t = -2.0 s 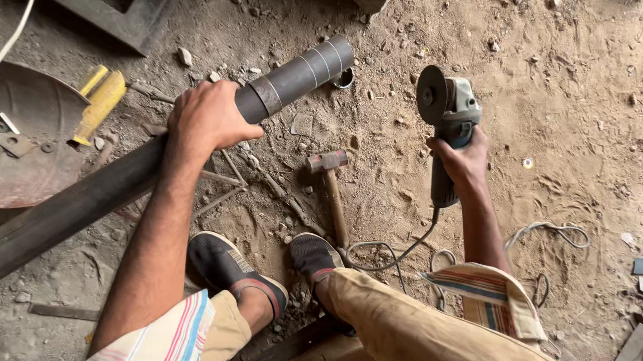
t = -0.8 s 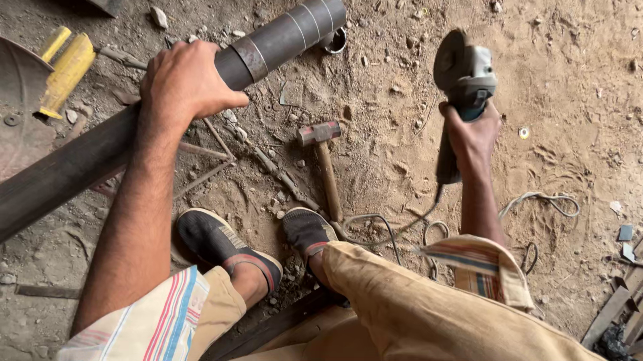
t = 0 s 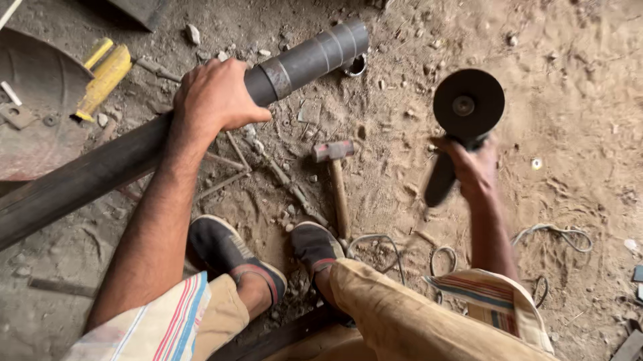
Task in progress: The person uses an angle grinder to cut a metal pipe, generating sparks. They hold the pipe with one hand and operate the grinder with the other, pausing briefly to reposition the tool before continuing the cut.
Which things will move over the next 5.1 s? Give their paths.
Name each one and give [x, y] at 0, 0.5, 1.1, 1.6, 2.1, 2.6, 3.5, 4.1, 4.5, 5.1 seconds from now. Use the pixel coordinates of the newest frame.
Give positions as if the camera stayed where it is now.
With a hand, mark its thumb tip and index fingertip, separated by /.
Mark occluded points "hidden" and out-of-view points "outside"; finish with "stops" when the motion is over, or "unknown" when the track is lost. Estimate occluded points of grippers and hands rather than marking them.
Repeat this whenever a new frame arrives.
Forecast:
long dark metal pipe: [147, 144] [153, 142] [155, 143] [157, 141] [158, 141] [158, 141] [159, 140] [160, 137] stops
corded angle grinder: [462, 132] [422, 97] [427, 92] [417, 90] stops
right hand: [441, 142]/[449, 132] [398, 110]/[414, 100] [406, 109]/[425, 96] [398, 109]/[418, 100] [395, 109]/[416, 97] [395, 111]/[417, 97] [396, 107]/[416, 91] stops

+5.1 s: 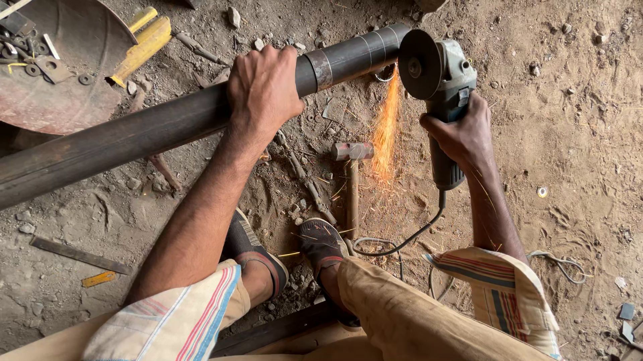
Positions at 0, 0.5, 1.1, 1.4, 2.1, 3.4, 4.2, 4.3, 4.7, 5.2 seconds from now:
left hand: [289, 90]/[280, 60] [287, 87]/[282, 51] [286, 81]/[284, 48] [287, 80]/[284, 50] [290, 77]/[288, 51] [286, 102]/[275, 67] [287, 96]/[277, 58] [287, 93]/[277, 58] [285, 91]/[277, 57] [296, 104]/[274, 57]

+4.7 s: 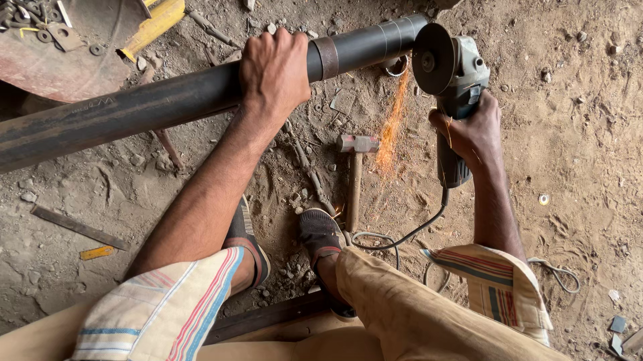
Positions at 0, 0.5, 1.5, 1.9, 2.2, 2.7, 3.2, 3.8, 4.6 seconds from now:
left hand: [295, 78]/[289, 42] [305, 92]/[286, 42] [299, 79]/[289, 42] [298, 77]/[290, 41] [299, 75]/[292, 40] [296, 88]/[282, 48] [298, 85]/[286, 42] [295, 78]/[289, 42] [311, 89]/[293, 36]
right hand: [436, 119]/[456, 104] [436, 117]/[454, 102] [436, 119]/[453, 104] [436, 118]/[452, 104] [436, 118]/[454, 104] [437, 114]/[454, 100] [437, 119]/[454, 104] [438, 117]/[450, 107] [444, 114]/[473, 94]

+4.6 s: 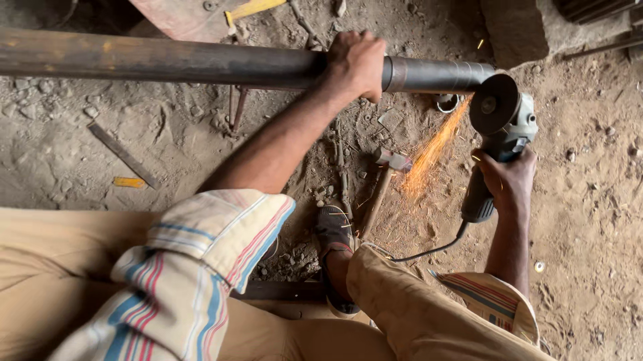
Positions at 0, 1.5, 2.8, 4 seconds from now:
long dark metal pipe: [276, 68] [280, 62] [284, 55] [280, 55]
left hand: [367, 101]/[367, 52] [371, 84]/[378, 40] [378, 82]/[393, 17] [371, 78]/[381, 31]
right hand: [477, 159]/[506, 150] [480, 154]/[516, 145] [480, 150]/[516, 141] [478, 152]/[511, 143]

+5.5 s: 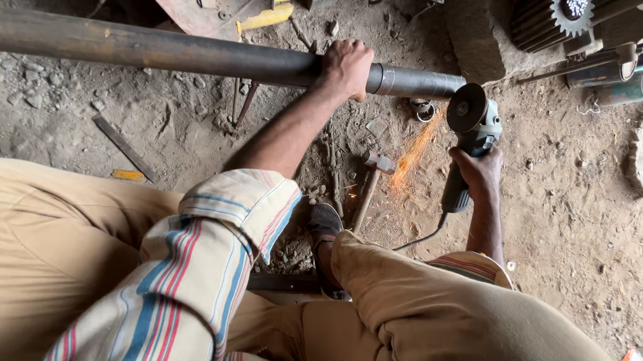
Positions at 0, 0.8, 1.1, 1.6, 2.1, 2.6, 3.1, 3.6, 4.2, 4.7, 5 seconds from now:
left hand: [356, 99]/[358, 57] [355, 92]/[366, 49] [356, 90]/[366, 48] [355, 89]/[370, 47] [358, 100]/[359, 50] [354, 90]/[363, 44] [354, 84]/[366, 45] [355, 102]/[360, 49] [350, 93]/[360, 48] stops
right hand: [453, 156]/[486, 149] [453, 154]/[474, 149] [453, 153]/[474, 150] [451, 155]/[473, 150] [451, 156]/[486, 147] [449, 154]/[470, 150] [452, 152]/[465, 149] [454, 154]/[477, 148] stops

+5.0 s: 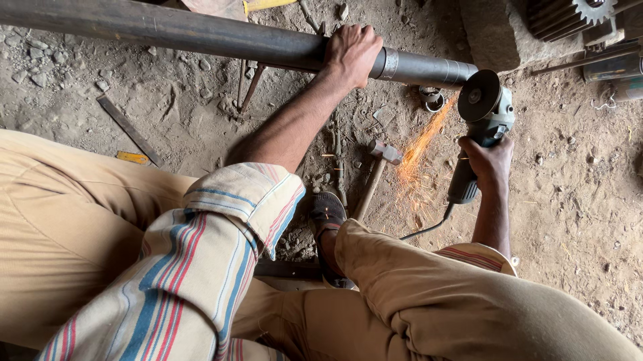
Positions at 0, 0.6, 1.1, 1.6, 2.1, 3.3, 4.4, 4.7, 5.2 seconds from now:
long dark metal pipe: [284, 49] [286, 48] [286, 48] [287, 48] [287, 49] [275, 62] stops
corded angle grinder: [482, 130] [483, 130] [483, 130] [484, 129] [485, 128] [449, 188] [453, 176] [463, 159] [471, 151]
left hand: [360, 81]/[375, 33] [360, 78]/[379, 29] [362, 77]/[382, 25] [361, 72]/[386, 22] [363, 69]/[387, 20] [343, 91]/[362, 45] [341, 91]/[357, 47] [337, 83]/[353, 49] [340, 82]/[353, 51]
right hand: [462, 144]/[487, 137] [461, 142]/[482, 137] [461, 144]/[487, 138] [461, 142]/[483, 137] [464, 143]/[492, 136] [434, 192]/[439, 191] [437, 178]/[449, 179] [447, 162]/[459, 162] [454, 156]/[470, 156]

